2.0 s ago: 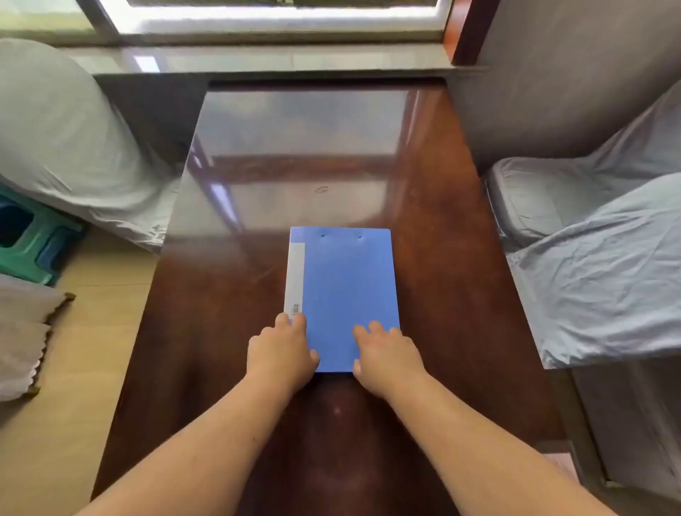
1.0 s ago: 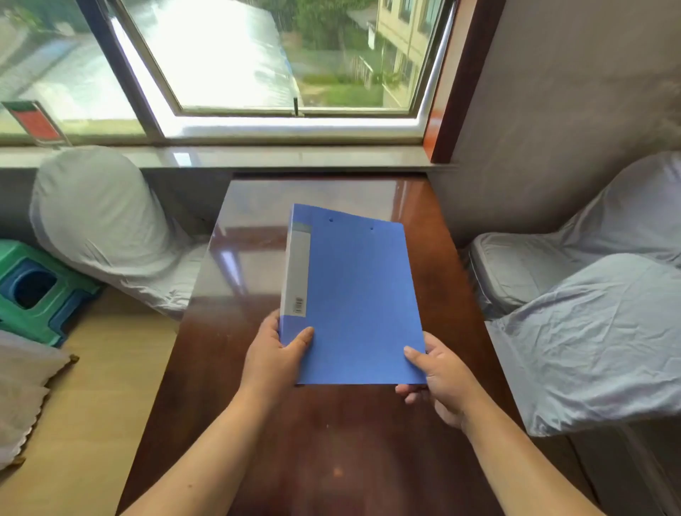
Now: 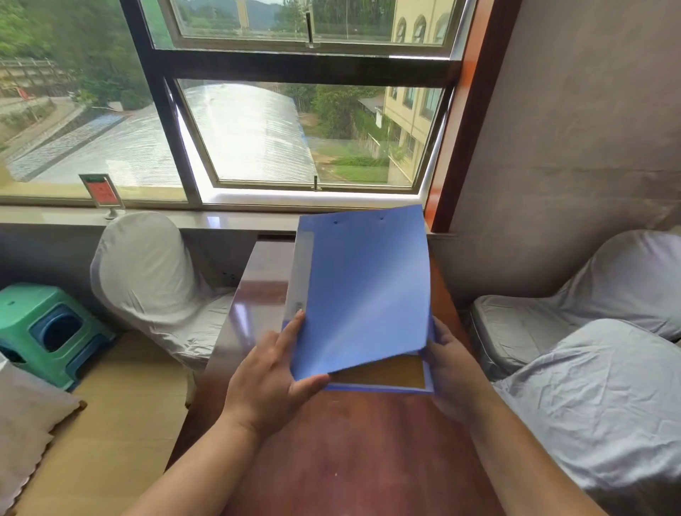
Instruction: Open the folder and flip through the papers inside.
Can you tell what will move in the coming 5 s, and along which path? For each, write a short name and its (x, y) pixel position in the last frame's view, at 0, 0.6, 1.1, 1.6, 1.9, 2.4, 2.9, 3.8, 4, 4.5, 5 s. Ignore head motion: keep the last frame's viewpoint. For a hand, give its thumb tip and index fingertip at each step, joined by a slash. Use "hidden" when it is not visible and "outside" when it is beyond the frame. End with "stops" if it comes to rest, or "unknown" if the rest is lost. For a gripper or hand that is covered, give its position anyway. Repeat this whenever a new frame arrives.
blue plastic folder: (360, 300) (310, 274) (316, 276) (312, 272) (314, 275) (313, 280) (313, 273) (322, 265) (315, 267) (317, 270) (330, 264)
clipped drink menu pages: (383, 372) (380, 278) (381, 277) (380, 274) (377, 273) (376, 276) (373, 269) (354, 264) (346, 265) (349, 267) (344, 260)
left hand: (329, 373)/(300, 309) (247, 321)/(273, 367) (236, 317)/(191, 291) (373, 349)/(360, 334) (352, 349)/(369, 348) (366, 350)/(351, 355) (350, 341)/(353, 344) (283, 309)/(268, 320) (381, 341)/(364, 322) (362, 326)/(358, 331) (268, 309)/(268, 323)
right hand: (407, 327)/(399, 312) (428, 313)/(419, 301) (427, 313)/(416, 299) (428, 306)/(418, 294) (431, 302)/(415, 296) (437, 306)/(418, 297) (437, 300)/(418, 292) (444, 295)/(425, 282) (437, 294)/(419, 284) (442, 295)/(424, 286) (454, 297)/(434, 283)

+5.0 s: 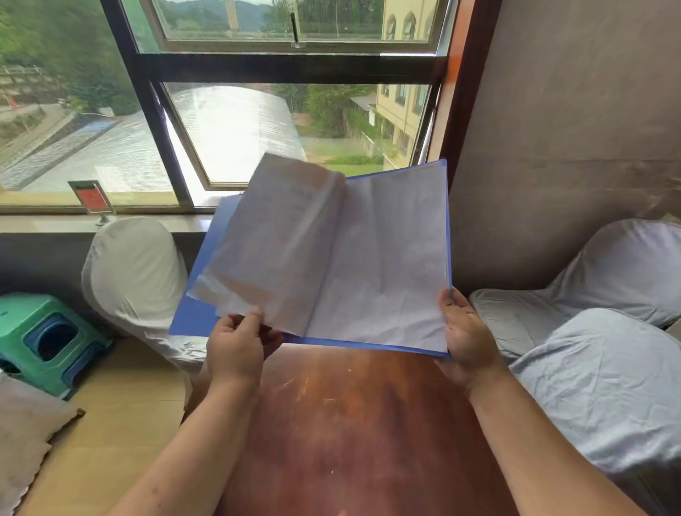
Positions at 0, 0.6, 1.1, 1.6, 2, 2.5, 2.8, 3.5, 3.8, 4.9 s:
blue plastic folder: (317, 262) (303, 261) (311, 263) (310, 245) (306, 252) (306, 250) (309, 251) (320, 246) (308, 249) (326, 243)
clipped drink menu pages: (330, 257) (322, 258) (330, 259) (330, 243) (326, 250) (323, 246) (327, 247) (335, 242) (325, 245) (340, 239)
left hand: (256, 309)/(256, 323) (375, 343)/(360, 323) (377, 347)/(374, 341) (353, 334)/(356, 343) (390, 349)/(378, 321) (387, 338)/(381, 323) (361, 313)/(359, 320) (235, 305)/(222, 324) (368, 324)/(358, 308) (243, 288)/(239, 304)
right hand: (440, 290)/(419, 278) (427, 288)/(409, 279) (432, 281)/(414, 279) (441, 279)/(419, 273) (436, 280)/(415, 274) (434, 275)/(413, 269) (434, 282)/(413, 277) (450, 278)/(429, 266) (439, 279)/(419, 268) (456, 277)/(436, 265)

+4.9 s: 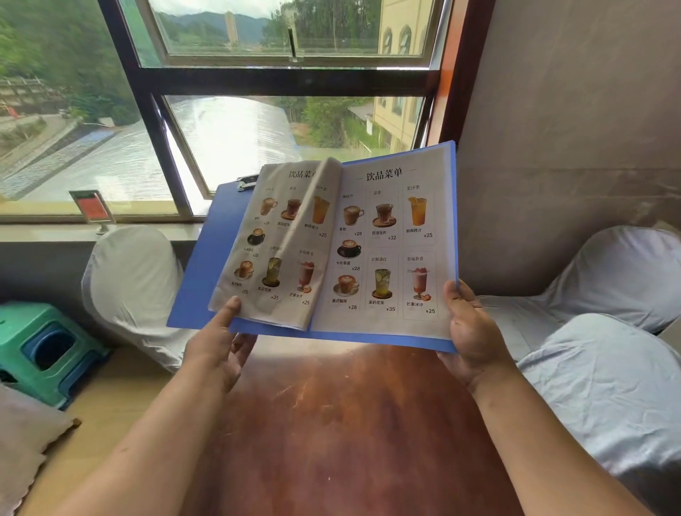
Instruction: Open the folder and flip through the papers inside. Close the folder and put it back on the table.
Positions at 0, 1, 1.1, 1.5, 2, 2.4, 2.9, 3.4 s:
blue plastic folder: (321, 251) (363, 254) (359, 258) (346, 254) (366, 474) outside outside outside
left hand: (241, 295)/(238, 311) (323, 308)/(286, 270) (304, 303)/(294, 289) (292, 299)/(283, 297) outside outside outside outside
right hand: (447, 283)/(428, 272) (430, 290)/(409, 280) (438, 278)/(404, 274) (412, 288)/(398, 278) outside outside outside outside

